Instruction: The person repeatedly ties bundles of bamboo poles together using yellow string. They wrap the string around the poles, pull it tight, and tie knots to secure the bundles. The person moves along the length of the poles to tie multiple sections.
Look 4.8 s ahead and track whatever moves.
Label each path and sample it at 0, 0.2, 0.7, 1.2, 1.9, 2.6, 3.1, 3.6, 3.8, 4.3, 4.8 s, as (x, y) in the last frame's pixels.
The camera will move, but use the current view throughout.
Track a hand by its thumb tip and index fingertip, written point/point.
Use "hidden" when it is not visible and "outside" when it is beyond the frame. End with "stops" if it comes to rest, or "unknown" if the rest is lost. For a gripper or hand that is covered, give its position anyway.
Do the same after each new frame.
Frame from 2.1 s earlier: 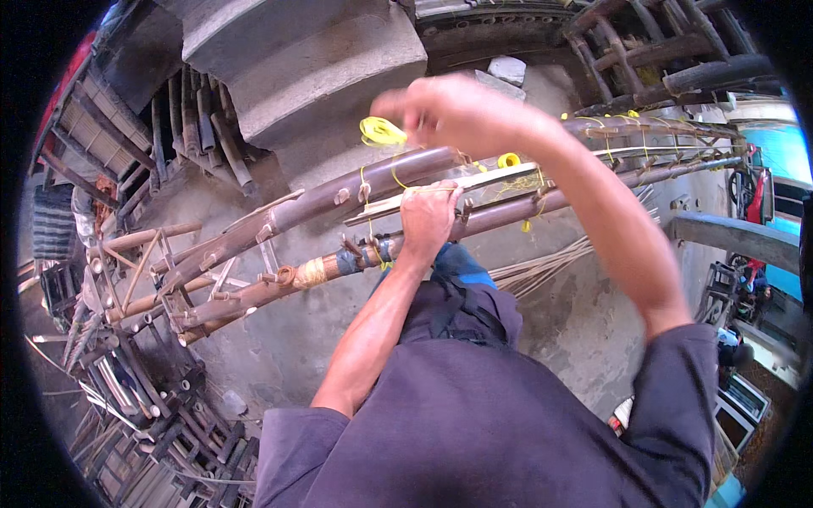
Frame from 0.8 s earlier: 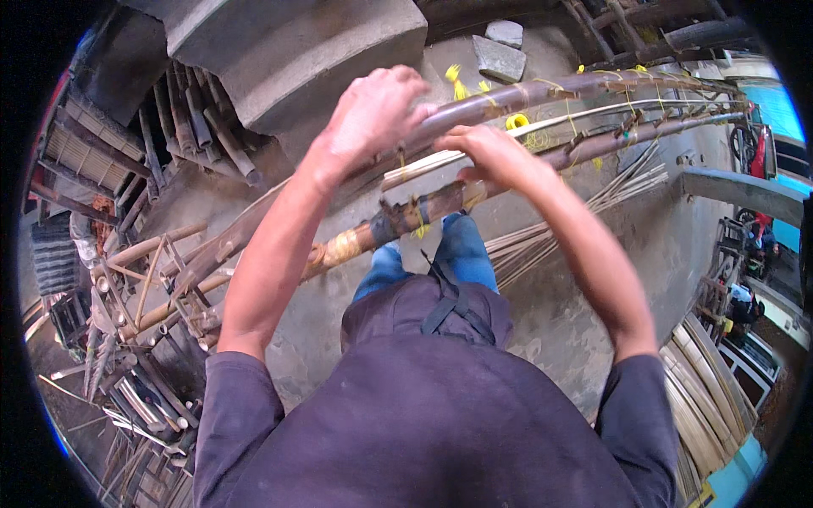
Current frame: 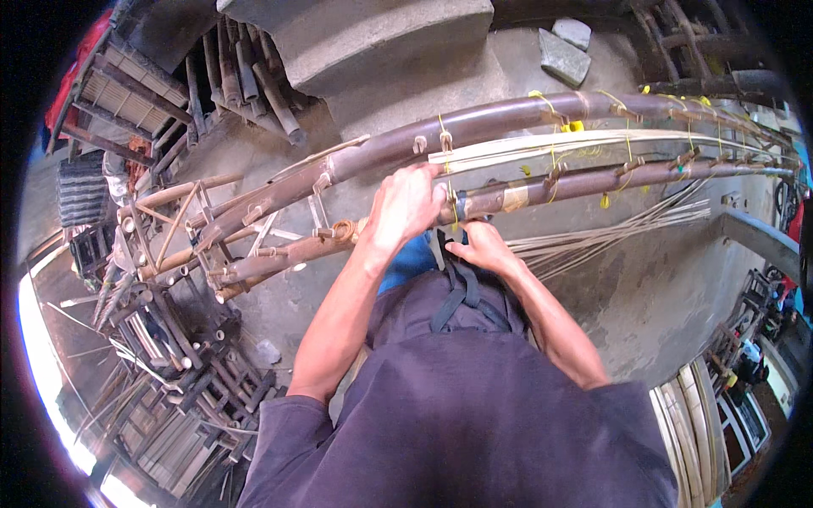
long thin bamboo strip: hidden hidden hidden hidden hidden (590, 242) (645, 265) (740, 201) (754, 179) (636, 76) (636, 76)
yellow string with bundled ends: (451, 197) (454, 189) (399, 115) (433, 169) (562, 210) hidden hidden hidden hidden hidden hidden
left hand: (438, 188)/(435, 171) (443, 189)/(442, 180) (450, 174)/(442, 176) (417, 67)/(411, 77) (484, 32)/(478, 23) (673, 159)/(693, 145) (633, 248)/(641, 223) (663, 203)/(648, 208) (648, 167)/(631, 167) (580, 108)/(562, 91) (754, 207)/(753, 203)
right hand: (451, 243)/(455, 232) (480, 209)/(486, 206) (413, 55)/(417, 79) (417, 274)/(419, 271) (596, 295)/(606, 279) (581, 235)/(577, 238) (615, 286)/(611, 284) (681, 253)/(690, 252) (550, 280)/(550, 281) (574, 277)/(568, 279) (737, 209)/(735, 205)

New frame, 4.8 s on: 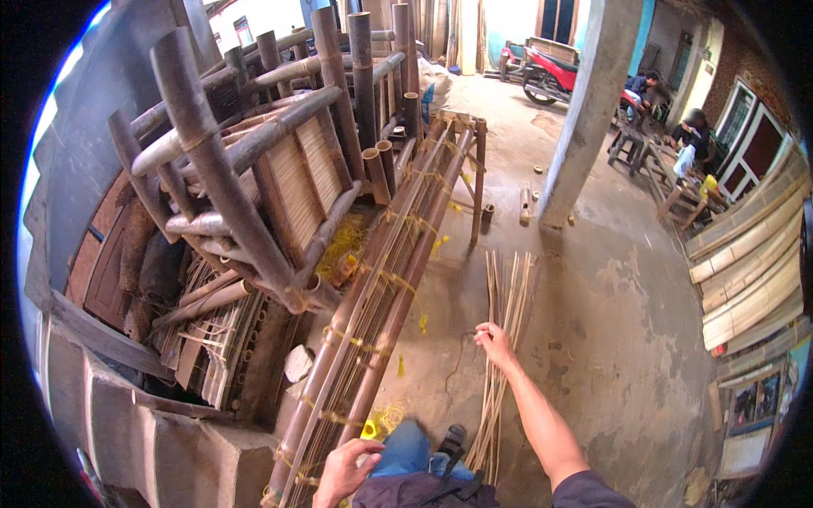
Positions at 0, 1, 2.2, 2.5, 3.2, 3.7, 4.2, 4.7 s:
long thin bamboo strip: (371, 298) (428, 162) (422, 170) (416, 166) (428, 156) (428, 156) (426, 158) (382, 401)
yellow string with bundled ends: hidden hidden (424, 100) (424, 140) (440, 137) stops
yellow string with bundled ends: hidden hidden hidden hidden (453, 100) (453, 100) (435, 130) (454, 126)
left hand: (379, 459)/(380, 449) (430, 162)/(426, 166) (441, 155)/(437, 155) (448, 151)/(445, 152) (355, 155)/(365, 160) (450, 126)/(446, 130) (455, 129)/(454, 133) (423, 116)/(428, 121)
right hand: (480, 335)/(477, 333) (441, 141)/(436, 146) (439, 127)/(436, 128) (408, 145)/(409, 151) (489, 174)/(480, 173) (485, 129)/(485, 135) (424, 119)/(423, 125) (488, 153)/(485, 155)

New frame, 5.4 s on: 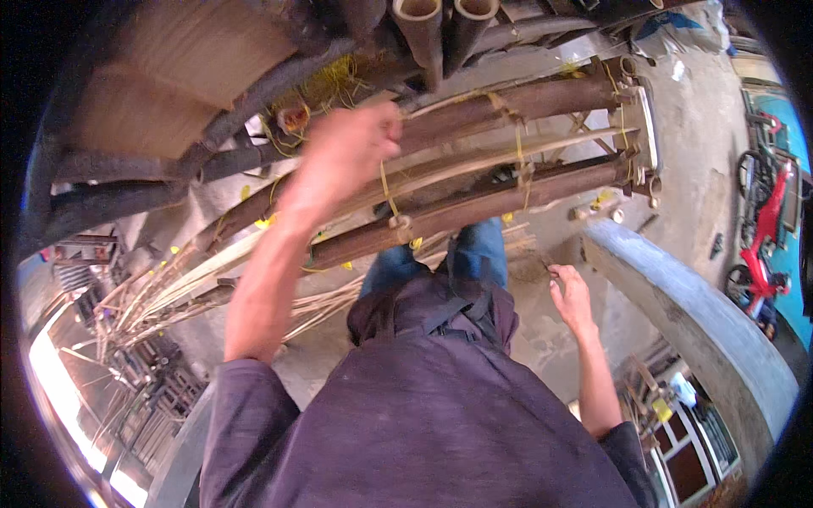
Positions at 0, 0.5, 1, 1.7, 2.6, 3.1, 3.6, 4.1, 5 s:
long thin bamboo strip: (241, 251) (259, 238) (248, 250) (196, 276) (189, 280) (196, 274) (196, 274) (182, 290) (178, 289)
yellow string with bundled ends: hidden hidden hidden hidden (238, 249) (238, 249) (238, 249) (215, 308) (226, 267)
yellow string with bundled ends: hidden (265, 238) (265, 238) hidden (263, 196) (281, 236) (273, 239) stops
yellow string with bundled ends: (386, 190) (432, 258) (342, 165) (410, 173) (384, 189) stops
left hand: (393, 149)/(385, 134) (374, 204)/(379, 185) (390, 195)/(380, 199) (377, 87)/(378, 98) (309, 228)/(307, 226) (265, 163)/(274, 176) (240, 155)/(249, 141) (232, 260)/(236, 245) (217, 191)/(229, 196)
right hand: (555, 287)/(554, 270) (403, 251)/(412, 243) (326, 135)/(331, 137) (446, 189)/(429, 171) (251, 170)/(264, 145) (314, 308)/(311, 299) (322, 226)/(316, 219) (212, 322)/(224, 314) (250, 318)/(257, 313)

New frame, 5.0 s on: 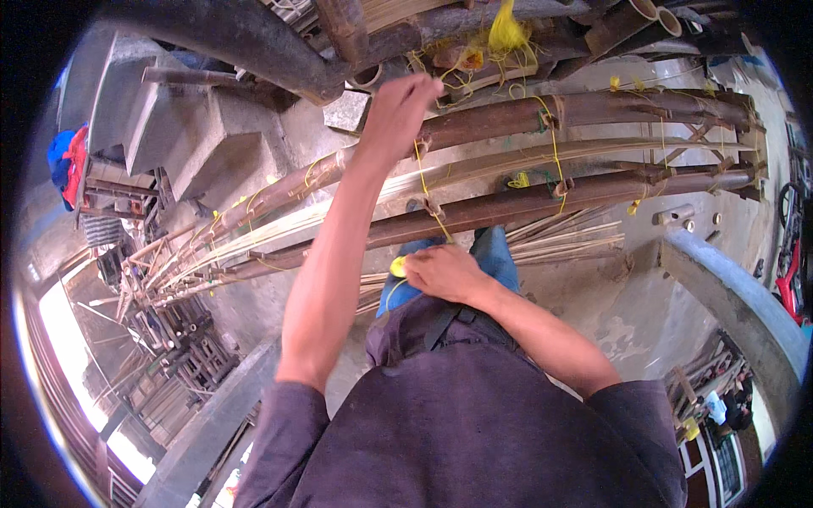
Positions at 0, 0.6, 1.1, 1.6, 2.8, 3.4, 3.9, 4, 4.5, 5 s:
long thin bamboo strip: (311, 218) (311, 218) (260, 236) (299, 215) (270, 229) (286, 222) (283, 220) (283, 220) (246, 236) (280, 223)
yellow string with bundled ends: hidden hidden hidden hidden hidden (232, 240) (222, 270) (220, 276) (212, 312) (207, 193)
yellow string with bundled ends: hidden hidden hidden (255, 233) (295, 226) (227, 213) (253, 246) (256, 237) (231, 245) (231, 245)
yellow string with bundled ends: hidden (354, 203) (324, 267) (313, 176) (330, 207) stops
left hand: (430, 87)/(433, 101) (368, 93)/(388, 79) (301, 213)/(318, 208) (345, 209)/(344, 207) (231, 182)/(243, 175) (278, 226)/(280, 223) (268, 163)/(269, 176) (280, 155)/(284, 164) (225, 240)/(228, 230) (237, 245)/(236, 244)
right hand: (409, 273)/(416, 268) (496, 169)/(494, 159) (339, 266)/(344, 263) (287, 155)/(296, 147) (310, 281)/(315, 271) (233, 176)/(239, 168) (286, 291)/(283, 284) (287, 291)/(283, 285) (207, 293)/(210, 289) (206, 223)/(207, 214)

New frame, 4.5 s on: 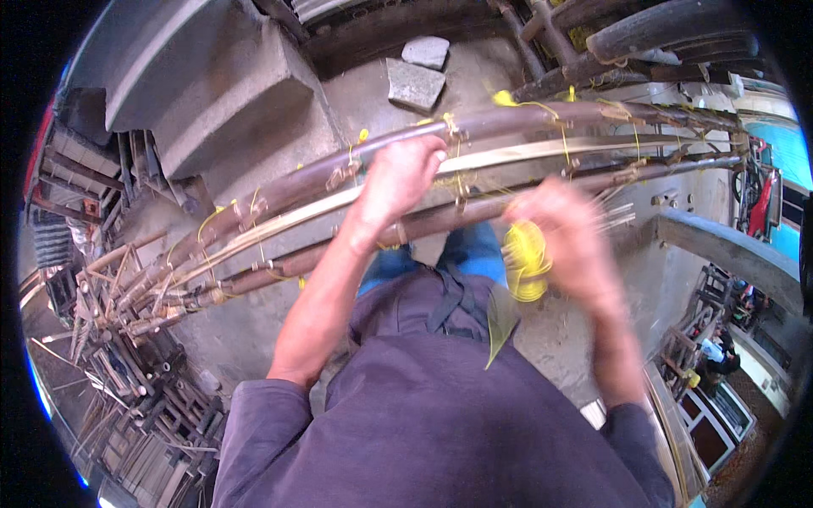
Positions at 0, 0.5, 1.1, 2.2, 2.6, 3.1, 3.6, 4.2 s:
long thin bamboo strip: (508, 152) (543, 149) (514, 150) (494, 158) (504, 156) (504, 156) (485, 151) (420, 174)
yellow string with bundled ends: hidden hidden hidden (258, 239) (263, 266) (271, 299) (222, 193) (267, 237)
yellow string with bundled ends: (352, 165) (352, 165) hidden (365, 222) (366, 204) (328, 204) stops
yellow string with bundled ends: (523, 254) (455, 72) (447, 180) (457, 166) stops
left hand: (444, 157)/(441, 146) (448, 172)/(434, 175) (429, 79)/(422, 92) (356, 194)/(359, 196) (359, 109)/(360, 124) (257, 225)/(260, 214) (278, 233)/(277, 229) (200, 67)/(209, 83)
right hand: (496, 222)/(490, 219) (422, 118)/(412, 107) (433, 281)/(419, 265) (354, 269)/(350, 263) (375, 288)/(370, 281) (265, 291)/(274, 292) (222, 198)/(228, 189) (297, 306)/(291, 299)

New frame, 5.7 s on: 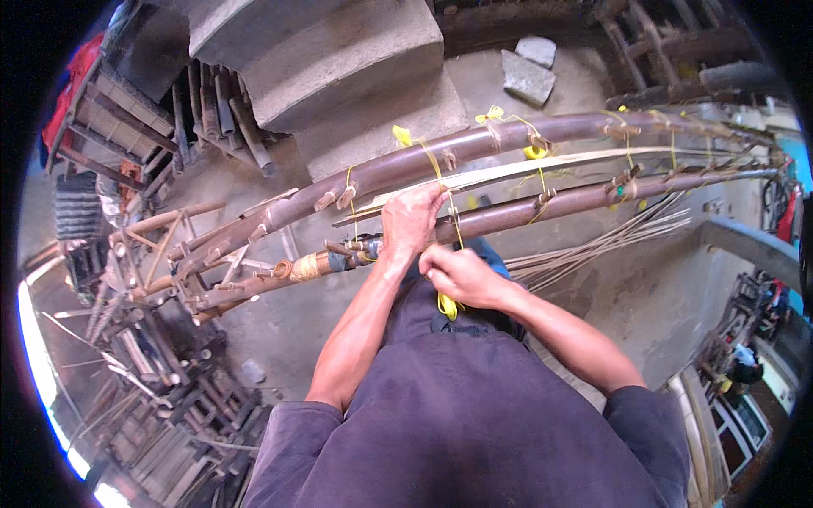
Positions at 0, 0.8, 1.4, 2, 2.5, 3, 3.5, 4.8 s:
long thin bamboo strip: (622, 152) (527, 176) (586, 173) (554, 162) hidden hidden hidden hidden
long thin bamboo strip: hidden hidden hidden hidden hidden (554, 282) (541, 292) (694, 159)
yellow string with bundled ends: (352, 210) (389, 221) (363, 165) (336, 221) (308, 173) hidden hidden hidden
yellow string with bundled ends: (451, 216) (441, 190) (441, 190) (441, 190) (441, 190) hidden hidden hidden
left hand: (449, 195)/(440, 195) (347, 213)/(352, 207) (371, 212)/(368, 212) (335, 127)/(325, 145) (304, 96)/(303, 97) (632, 220)/(638, 207) (569, 238)/(572, 220) (403, 178)/(400, 166)
right hand: (429, 256)/(423, 250) (383, 287)/(390, 276) (318, 126)/(342, 131) (348, 316)/(358, 315) (493, 347)/(502, 336) (530, 299)/(526, 301) (512, 288)/(508, 291) (539, 272)/(536, 272)

